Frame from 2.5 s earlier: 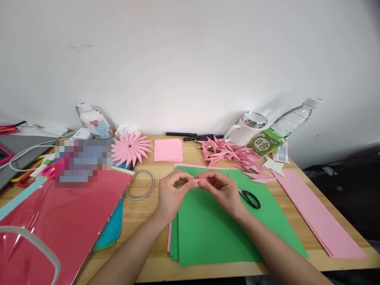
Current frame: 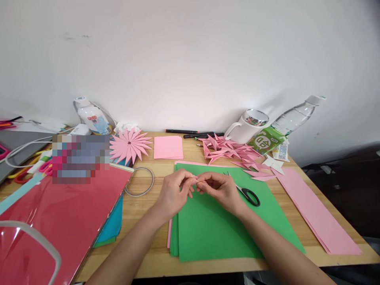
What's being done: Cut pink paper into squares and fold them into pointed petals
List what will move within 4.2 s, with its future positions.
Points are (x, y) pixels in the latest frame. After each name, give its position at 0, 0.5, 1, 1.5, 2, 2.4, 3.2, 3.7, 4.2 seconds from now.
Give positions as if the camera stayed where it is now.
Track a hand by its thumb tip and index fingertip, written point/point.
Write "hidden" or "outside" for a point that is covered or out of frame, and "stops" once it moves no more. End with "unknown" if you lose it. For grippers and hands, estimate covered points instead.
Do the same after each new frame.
folded pink paper petal: (197, 180) (199, 177) (200, 179) (198, 189) (198, 189) (196, 187) (198, 189) stops
left hand: (195, 179)/(197, 184) (201, 180)/(198, 179) (198, 177)/(195, 177) (203, 183)/(197, 187) (201, 183)/(199, 188) (201, 182)/(198, 187) (202, 183)/(202, 188) (203, 183)/(202, 187) (205, 185)/(203, 189)
right hand: (198, 185)/(196, 184) (200, 183)/(200, 180) (201, 179)/(201, 168) (195, 189)/(200, 185) (200, 182)/(199, 181) (199, 180)/(202, 181) (203, 183)/(204, 185) (202, 182)/(203, 186) (202, 183)/(204, 189)

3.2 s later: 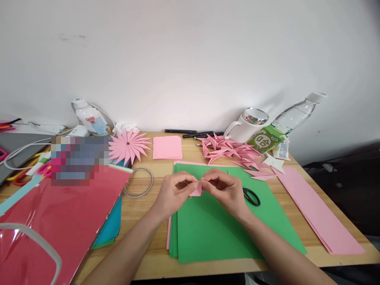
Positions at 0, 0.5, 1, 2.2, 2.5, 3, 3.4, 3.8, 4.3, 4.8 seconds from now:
folded pink paper petal: (197, 189) (197, 190) (199, 191) (195, 180) (196, 179) (199, 180) (196, 180) (199, 184) (201, 182) (201, 178)
left hand: (201, 183)/(201, 189) (202, 184)/(202, 187) (204, 186)/(203, 189) (198, 179)/(196, 179) (199, 181)/(199, 179) (202, 184)/(202, 180) (200, 179)/(198, 180) (201, 182)/(197, 182) stops
right hand: (202, 184)/(203, 185) (201, 183)/(202, 186) (201, 183)/(204, 189) (197, 187)/(198, 186) (199, 185)/(201, 183) (203, 180)/(205, 182) (201, 183)/(203, 183) (199, 184)/(203, 181) (198, 186)/(198, 180) (205, 180)/(203, 173)

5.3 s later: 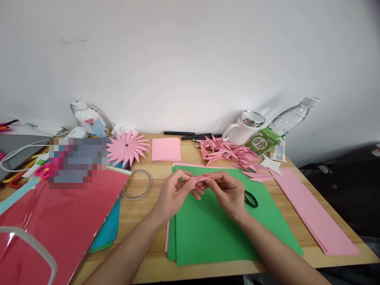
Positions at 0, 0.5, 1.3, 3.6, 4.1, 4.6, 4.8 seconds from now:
folded pink paper petal: (199, 180) (200, 180) (198, 182) (183, 178) (186, 181) (185, 178) (185, 177)
black-handled scissors: (248, 198) (248, 198) (248, 198) (248, 198) (248, 198) (248, 198) (234, 196)
left hand: (200, 180)/(197, 185) (198, 182)/(197, 185) (198, 182)/(196, 187) (188, 175)/(185, 179) (191, 177)/(187, 178) (190, 176)/(186, 175) (192, 178)/(189, 177)

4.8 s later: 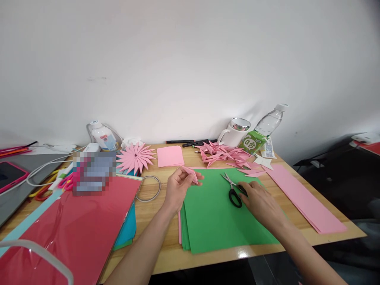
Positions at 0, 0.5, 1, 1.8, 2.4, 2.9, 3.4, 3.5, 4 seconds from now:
folded pink paper petal: (191, 174) (189, 172) (185, 168) (184, 168) (188, 170) stops
black-handled scissors: (234, 189) (228, 181) (201, 175) (200, 177) stops
left hand: (197, 174)/(194, 175) (193, 172)/(191, 173) stops
right hand: (241, 192)/(238, 186) (233, 186)/(225, 174) (199, 178)/(196, 162) (200, 182)/(193, 170) (196, 185)/(191, 175) (194, 189)/(193, 173) (196, 186)/(193, 174) (196, 185)/(193, 175) (196, 185)/(193, 178)

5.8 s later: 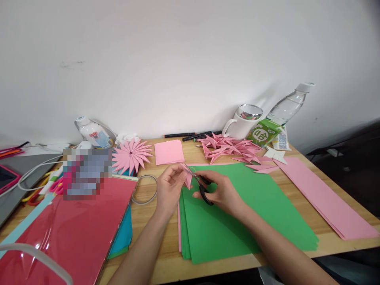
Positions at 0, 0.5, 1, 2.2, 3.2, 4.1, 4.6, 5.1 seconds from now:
folded pink paper petal: (187, 176) (185, 176) (184, 174) (176, 172) (184, 177) (182, 173) stops
black-handled scissors: (201, 184) (201, 184) (203, 179) (210, 171) (244, 183) stops
left hand: (190, 172)/(188, 170) (188, 170)/(184, 170) (184, 167)/(183, 171) (185, 172)/(181, 181) (181, 165)/(188, 171) (189, 172)/(188, 178) (190, 173)/(188, 174) (189, 172)/(188, 174)
right hand: (193, 193)/(193, 177) (193, 193)/(193, 177) (198, 184)/(198, 171) (219, 177)/(209, 163) (188, 183)/(184, 177) (188, 181)/(190, 179) (189, 179)/(190, 180) (188, 179)/(192, 184)

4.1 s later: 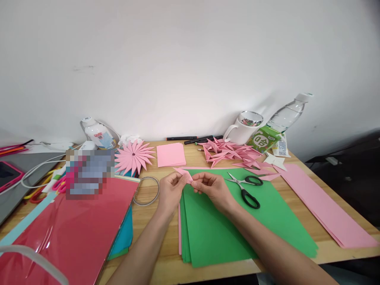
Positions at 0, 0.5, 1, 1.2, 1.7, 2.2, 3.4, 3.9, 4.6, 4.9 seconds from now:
pink paper square: (171, 154) (171, 154) (171, 154) (171, 154) (171, 154) (170, 158) (195, 166) (188, 175) (183, 173) (185, 170)
left hand: (192, 175)/(191, 180) (193, 176)/(190, 177) (192, 175)/(191, 177) (192, 175)/(189, 179) (172, 171)/(174, 164) (167, 173)/(171, 165) (176, 169)/(182, 166) (183, 169)/(182, 167) (181, 169)/(179, 165) (180, 166)/(181, 164)
right hand: (191, 184)/(192, 181) (192, 181)/(193, 183) (191, 182)/(194, 187) (191, 184)/(194, 189) (220, 157)/(215, 158) (200, 170)/(199, 171) (207, 164)/(201, 162) (206, 167)/(202, 160) (196, 184)/(197, 180) (199, 177)/(201, 179)

